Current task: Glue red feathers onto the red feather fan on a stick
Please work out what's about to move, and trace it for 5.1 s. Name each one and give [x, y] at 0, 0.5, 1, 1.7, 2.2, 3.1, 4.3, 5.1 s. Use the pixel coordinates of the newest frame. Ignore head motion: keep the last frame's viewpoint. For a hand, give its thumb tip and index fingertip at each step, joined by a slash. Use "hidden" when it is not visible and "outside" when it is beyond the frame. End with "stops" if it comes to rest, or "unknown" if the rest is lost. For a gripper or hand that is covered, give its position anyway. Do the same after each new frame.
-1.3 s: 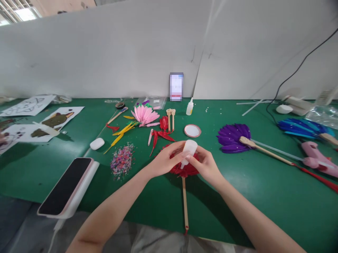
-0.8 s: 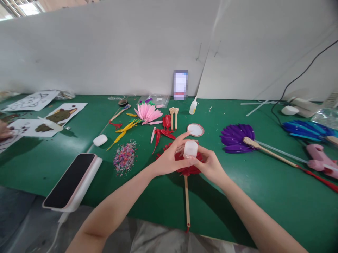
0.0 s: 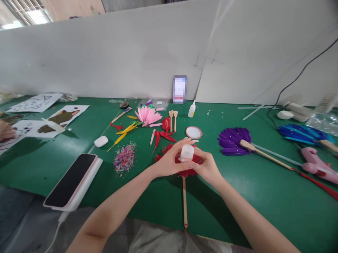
left hand: [194, 168]/[195, 142] [195, 167]/[197, 146] [197, 167]/[200, 148] [195, 166]/[197, 148] [195, 163]/[196, 148] [198, 165]/[199, 148] [199, 164]/[199, 144] [197, 165]/[198, 142]

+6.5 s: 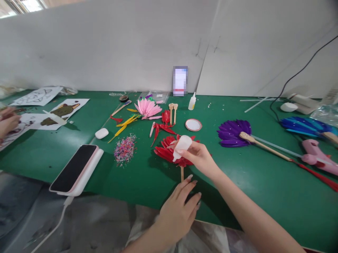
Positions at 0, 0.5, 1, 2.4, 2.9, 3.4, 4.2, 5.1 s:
white squeeze glue bottle: [182, 147] [182, 146] [178, 149] [183, 145] [180, 147] [176, 152] [181, 149] [177, 152]
right hand: [178, 152]/[171, 146] [179, 152]/[176, 144] [175, 156]/[171, 147] [178, 149]/[177, 141] [175, 152]/[174, 144] [171, 161]/[167, 150] [177, 155]/[176, 152] [173, 161]/[170, 154]

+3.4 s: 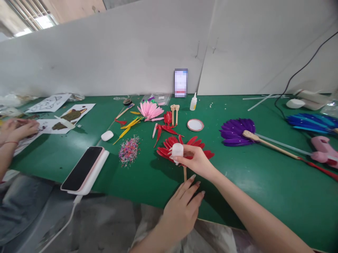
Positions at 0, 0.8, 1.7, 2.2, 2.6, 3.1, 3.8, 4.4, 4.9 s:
white squeeze glue bottle: [177, 152] [183, 148] [179, 151] [183, 147] [183, 148] [179, 152] [183, 148] [178, 152] [179, 152]
right hand: [173, 160]/[169, 150] [179, 155]/[178, 151] [175, 160]/[173, 153] [178, 153]/[176, 148] [178, 155]/[178, 152] [176, 158]/[172, 152] [179, 154]/[177, 148] [175, 159]/[172, 153] [176, 159]/[174, 154]

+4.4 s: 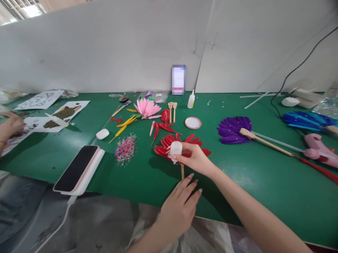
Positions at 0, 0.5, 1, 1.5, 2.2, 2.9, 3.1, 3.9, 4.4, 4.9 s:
white squeeze glue bottle: [176, 150] [177, 150] [174, 153] [181, 145] [173, 156] [173, 147] stops
left hand: [192, 202]/[203, 191] [192, 201]/[202, 191] [192, 201]/[202, 191] [194, 201]/[204, 192] [180, 160]/[181, 145] [183, 148]/[179, 145] stops
right hand: [173, 157]/[170, 151] [174, 157]/[171, 152] [171, 161]/[169, 157] [176, 153]/[172, 145] [175, 162]/[170, 156] [202, 152]/[204, 152] [200, 150]/[204, 153] [199, 147]/[206, 152] stops

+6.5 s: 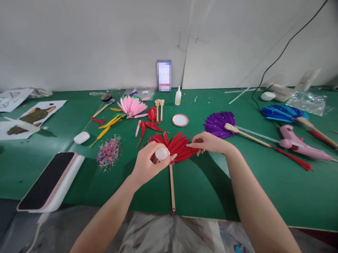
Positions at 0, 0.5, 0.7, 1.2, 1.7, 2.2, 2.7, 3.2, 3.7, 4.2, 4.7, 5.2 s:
white squeeze glue bottle: [163, 153] [159, 152] [162, 153] [164, 153] [163, 153] [162, 153] [156, 150] [159, 149] [162, 152] [160, 152] [153, 148] [155, 147]
left hand: [171, 157]/[167, 155] [170, 155]/[165, 152] [173, 158]/[168, 153] [174, 159]/[169, 153] [173, 158]/[169, 153] [173, 159]/[168, 155] [165, 151]/[161, 150] [169, 152]/[165, 148] [168, 155]/[168, 152] [168, 155]/[164, 154] [162, 146]/[158, 147] [164, 147]/[160, 145]
right hand: [186, 148]/[194, 150] [187, 147]/[194, 152] [187, 151]/[193, 153] [185, 155]/[190, 156] [184, 154]/[191, 157] [184, 155]/[191, 156] [183, 154]/[190, 156] [182, 135]/[188, 144] [176, 137]/[180, 142] [175, 139]/[180, 143] [176, 139]/[178, 143] [176, 140]/[178, 141]

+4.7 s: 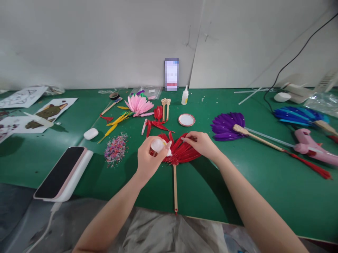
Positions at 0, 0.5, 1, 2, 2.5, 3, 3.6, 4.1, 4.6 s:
right hand: [182, 138]/[184, 142] [182, 139]/[184, 140] [188, 134]/[187, 135] [187, 131]/[187, 129] [182, 135]/[184, 137] [185, 135]/[184, 135] [184, 136]/[184, 136] [183, 136]/[182, 137] [183, 138]/[181, 139]

